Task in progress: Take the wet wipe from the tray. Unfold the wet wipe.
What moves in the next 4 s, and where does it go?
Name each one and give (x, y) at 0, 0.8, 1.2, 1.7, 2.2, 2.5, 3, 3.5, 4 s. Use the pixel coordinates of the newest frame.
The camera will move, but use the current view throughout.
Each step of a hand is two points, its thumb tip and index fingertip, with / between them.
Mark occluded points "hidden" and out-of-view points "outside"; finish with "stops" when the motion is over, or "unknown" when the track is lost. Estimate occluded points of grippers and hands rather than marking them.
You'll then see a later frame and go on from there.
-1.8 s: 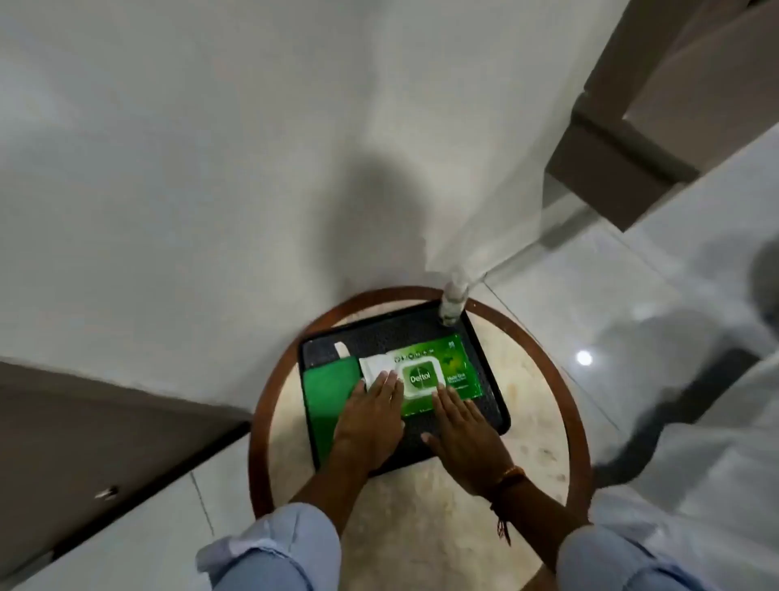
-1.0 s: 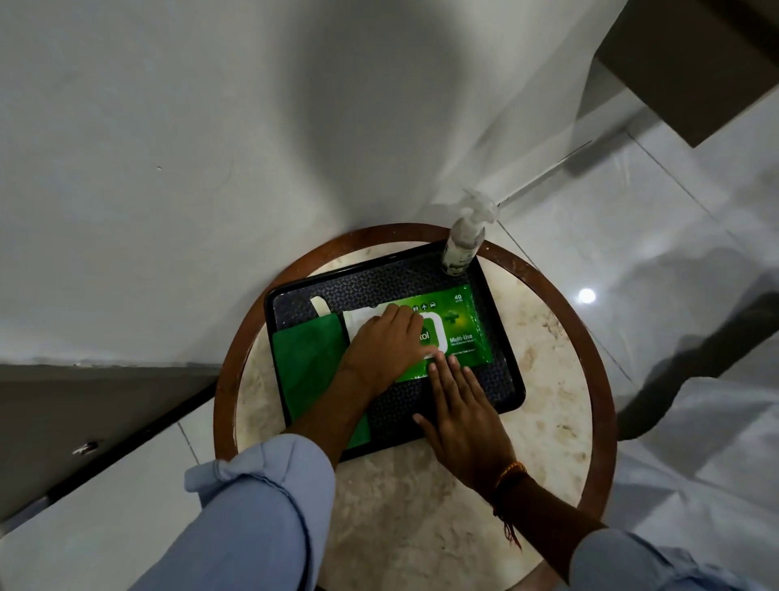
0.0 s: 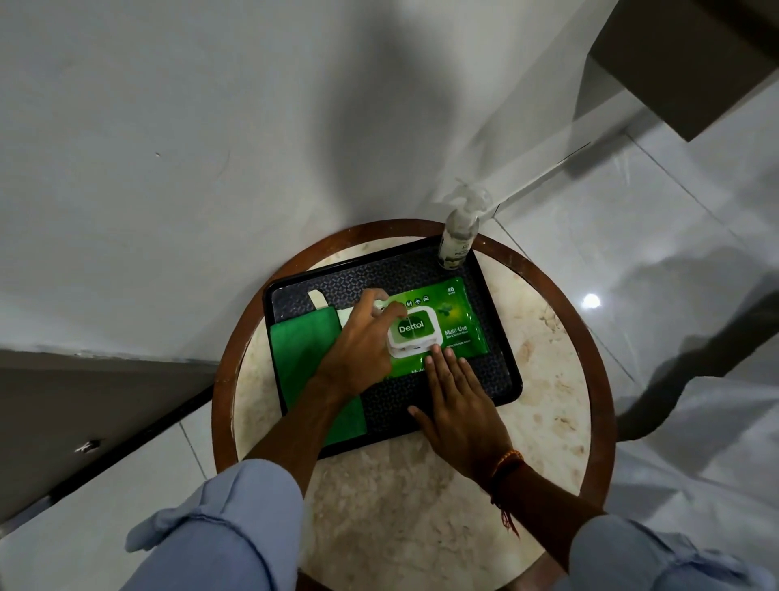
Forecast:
white wet wipe: (412, 330) (411, 332) (131, 408) outside outside outside outside outside outside
flip lid of green Dettol wipes pack: (414, 328) (419, 305) (419, 305) (419, 305) (419, 305) (419, 305) (419, 305) (419, 305) hidden
left hand: (383, 346)/(401, 319) (385, 331)/(391, 330) (116, 445)/(123, 433) outside outside outside outside outside outside
right hand: (415, 402)/(439, 360) (415, 390)/(430, 353) (240, 385)/(219, 416) outside outside outside outside outside outside

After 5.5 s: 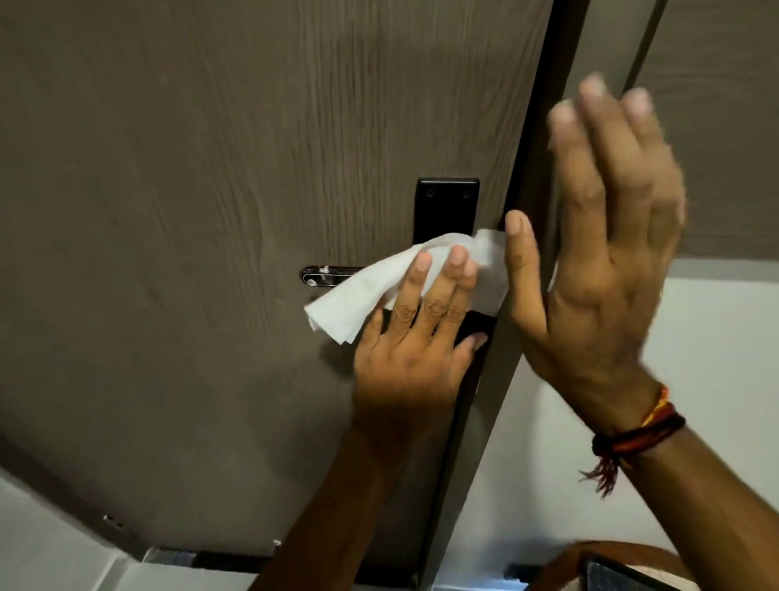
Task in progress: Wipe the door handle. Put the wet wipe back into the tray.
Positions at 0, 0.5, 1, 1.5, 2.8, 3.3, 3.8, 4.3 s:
white wet wipe: (402, 274) (392, 281) (342, 255) (283, 263) (413, 270) (416, 266) (476, 312) outside
left hand: (475, 324)/(457, 264) (434, 331)/(398, 270) (409, 299)/(356, 240) (388, 288)/(307, 234) (489, 348)/(424, 272) (479, 341)/(451, 270) (441, 356)/(462, 322) outside
right hand: (518, 209)/(572, 130) (525, 213)/(597, 123) (530, 216)/(597, 131) (531, 215)/(602, 130) (523, 224)/(591, 137) (536, 242)/(590, 149) (539, 415)/(521, 364) outside

